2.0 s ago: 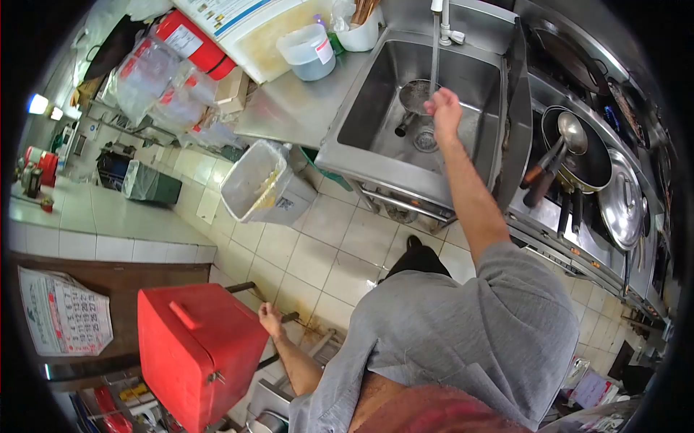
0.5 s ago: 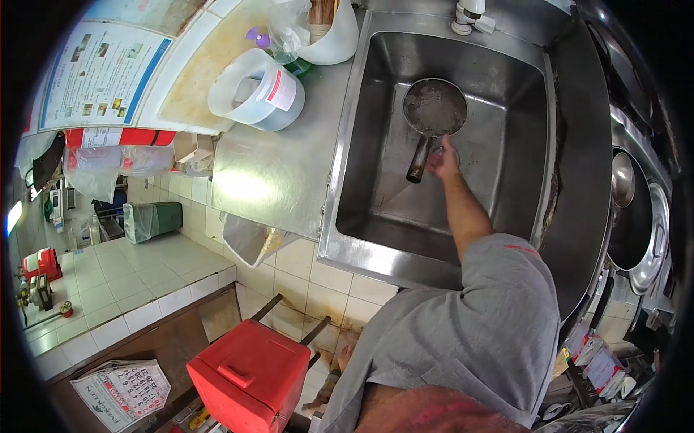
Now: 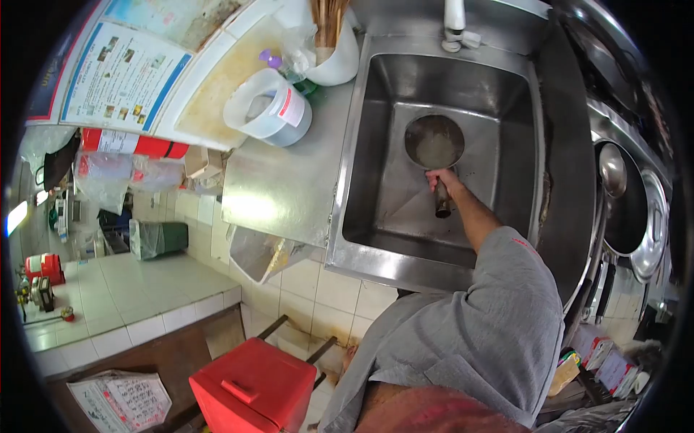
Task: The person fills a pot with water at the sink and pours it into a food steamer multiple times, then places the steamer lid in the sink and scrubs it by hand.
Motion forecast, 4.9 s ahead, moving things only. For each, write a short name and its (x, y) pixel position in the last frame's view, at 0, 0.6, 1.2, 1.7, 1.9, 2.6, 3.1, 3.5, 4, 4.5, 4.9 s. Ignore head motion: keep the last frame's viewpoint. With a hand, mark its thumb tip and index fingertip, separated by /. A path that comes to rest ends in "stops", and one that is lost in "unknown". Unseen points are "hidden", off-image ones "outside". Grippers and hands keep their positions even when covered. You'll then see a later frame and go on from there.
metal saucepan with tubular handle: (435, 144) (444, 214) (451, 406) (511, 432) outside (597, 415) (627, 399) hidden hidden hidden hidden
left hand: (353, 344)/(355, 346) (332, 296)/(332, 300) (349, 298)/(349, 296) (412, 309)/(413, 305) (441, 325)/(441, 321) (574, 313)/(572, 308) (589, 316)/(585, 313) (613, 311)/(610, 310) unknown
right hand: (427, 172)/(432, 175) (433, 262)/(443, 269) (423, 424)/(427, 432) outside outside (580, 425)/(579, 426) (615, 407)/(612, 411) unknown

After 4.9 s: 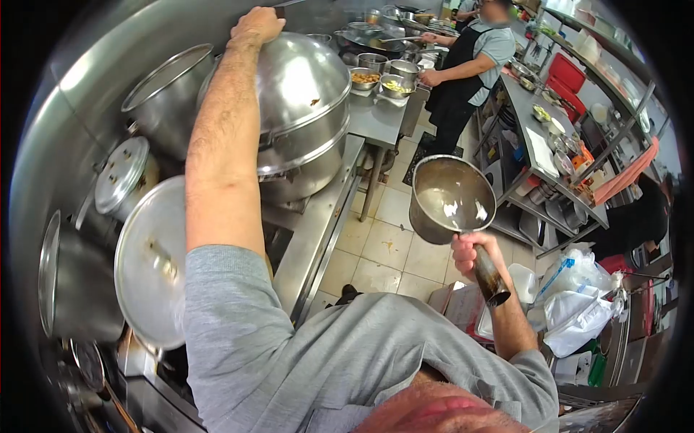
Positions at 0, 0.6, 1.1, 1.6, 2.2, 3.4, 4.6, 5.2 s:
metal saucepan with tubular handle: (452, 200) (415, 70) (364, 32) (322, 49) (305, 73) (312, 73) (316, 54) (426, 85)
domed steel steamer lid: (288, 81) (278, 82) (241, 72) (226, 77) (227, 75) (216, 81) (220, 70) (286, 78)
left hand: (281, 20)/(271, 15) (259, 20)/(254, 22) (183, 20)/(179, 21) (161, 30)/(158, 32) (169, 26)/(173, 28) (153, 34)/(150, 35) (156, 33)/(153, 35) (277, 19)/(267, 17)
right hand: (466, 233)/(472, 241) (439, 76)/(444, 83) (383, 19)/(388, 25) (342, 46)/(352, 50) (332, 75)/(340, 78) (346, 84)/(352, 88) (354, 88)/(347, 81) (441, 119)/(435, 118)

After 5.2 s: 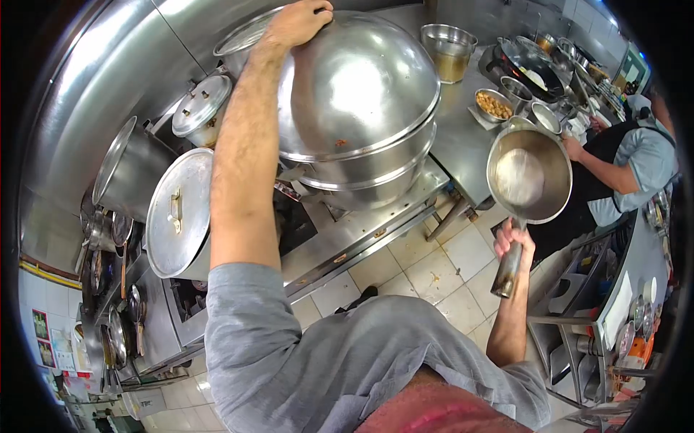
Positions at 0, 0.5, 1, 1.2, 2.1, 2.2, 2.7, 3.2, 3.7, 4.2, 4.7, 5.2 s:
metal saucepan with tubular handle: (528, 174) (479, 295) (482, 264) (479, 279) (470, 266) (468, 272) (425, 281) (321, 328) (219, 383) (169, 417) outside outside
domed steel steamer lid: (356, 83) (351, 93) (351, 93) (351, 93) (351, 76) (352, 81) (329, 106) (329, 106) (329, 106) (329, 106) hidden hidden
perforated steamer tier with black handles: (363, 165) (363, 165) (356, 156) (357, 159) (361, 143) (362, 147) (342, 160) (342, 160) (342, 160) (342, 160) hidden hidden
left hand: (332, 13)/(326, 7) (261, 126)/(247, 120) (249, 141)/(252, 143) (248, 141)/(249, 146) (241, 118)/(239, 125) (243, 125)/(241, 131) (247, 155)/(248, 154) (259, 368)/(257, 362) (231, 415)/(233, 412) (176, 410)/(179, 406) outside outside
right hand: (515, 232)/(510, 224) (476, 303)/(476, 306) (477, 280)/(477, 282) (475, 290)/(476, 292) (471, 279)/(472, 282) (469, 284)/(468, 288) (439, 294)/(438, 299) (340, 333)/(344, 335) (234, 381)/(239, 381) (174, 412)/(179, 412) (122, 282)/(131, 277) (116, 279)/(116, 282)

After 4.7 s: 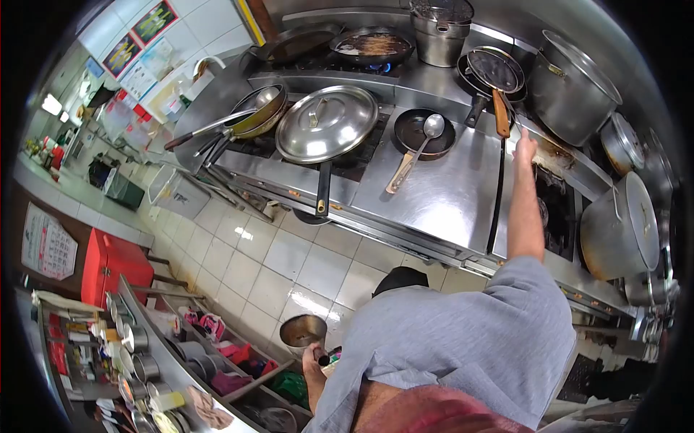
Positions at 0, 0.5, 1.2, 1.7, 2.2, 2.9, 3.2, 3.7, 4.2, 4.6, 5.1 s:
metal saucepan with tubular handle: (303, 334) (287, 325) (270, 293) (275, 311) (275, 308) (276, 302) (277, 304) (276, 297) (279, 288) (261, 280) (207, 268)
round mesh skimmer with metal handle: (497, 69) (494, 69) (367, 41) (397, 32) (388, 42) (382, 27) (375, 18) (376, 23) (398, 53) (489, 69) (489, 69)
left hand: (316, 343)/(319, 347) (294, 330)/(300, 333) (282, 313)/(285, 316) (288, 318)/(290, 321) (289, 321)/(292, 323) (290, 318)/(292, 318) (292, 316)/(293, 316) (290, 312)/(291, 310) (286, 310)/(286, 307) (275, 310)/(274, 304) (228, 282)/(230, 284)
right hand: (521, 128)/(526, 139) (497, 107)/(504, 111) (387, 89)/(389, 85) (385, 59)/(383, 63) (389, 54)/(387, 55) (385, 58)/(384, 59) (380, 57)/(382, 55) (378, 64)/(377, 64) (398, 88)/(397, 88) (453, 88)/(450, 90) (286, 77)/(289, 73)

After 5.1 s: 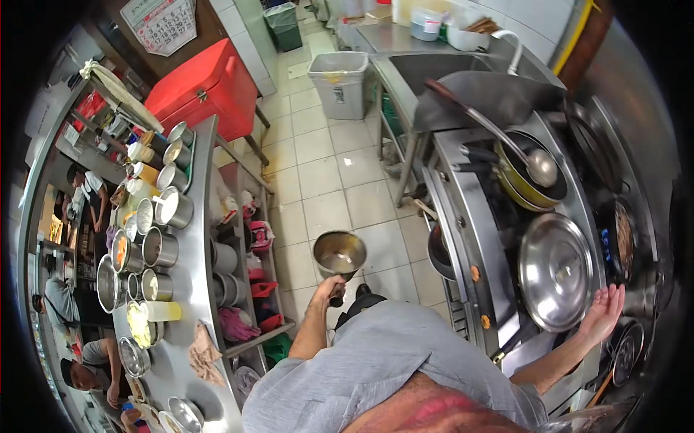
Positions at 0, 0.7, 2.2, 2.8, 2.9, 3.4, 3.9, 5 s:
metal saucepan with tubular handle: (339, 255) (369, 46) (460, 101) stops
left hand: (342, 280)/(341, 283) (354, 87)/(357, 89) (480, 98)/(481, 97) (522, 79)/(520, 85) (524, 77)/(521, 84) (523, 78)/(521, 81) (517, 80)/(521, 90) (475, 82)/(483, 79)
right hand: (617, 296)/(617, 284) (391, 114)/(390, 107) (430, 76)/(436, 68) (428, 80)/(437, 74) (429, 80)/(437, 75) (429, 81)/(437, 76) (426, 82)/(436, 76) (279, 276)/(278, 275)

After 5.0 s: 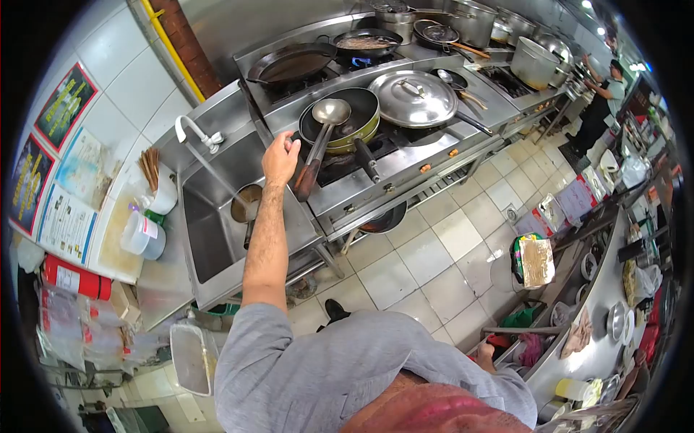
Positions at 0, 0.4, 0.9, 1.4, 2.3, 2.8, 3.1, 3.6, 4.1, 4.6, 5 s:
left hand: (298, 142)/(291, 135) (298, 144)/(291, 138) (296, 143)/(292, 138) (295, 143)/(290, 138) (290, 133)/(284, 129) (283, 126)/(276, 122) (280, 124)/(272, 120) (284, 149)/(265, 146) (341, 275)/(351, 278) (398, 302)/(399, 308) (376, 280)/(374, 286)
right hand: (473, 343)/(472, 345) (429, 304)/(429, 303) (442, 308)/(441, 310) (438, 310)/(437, 310) (450, 321)/(449, 321) (473, 287)/(472, 289) (470, 232)/(469, 234) (449, 205)/(450, 206) (467, 197)/(467, 198) (448, 195)/(447, 196) (445, 196)/(445, 198)

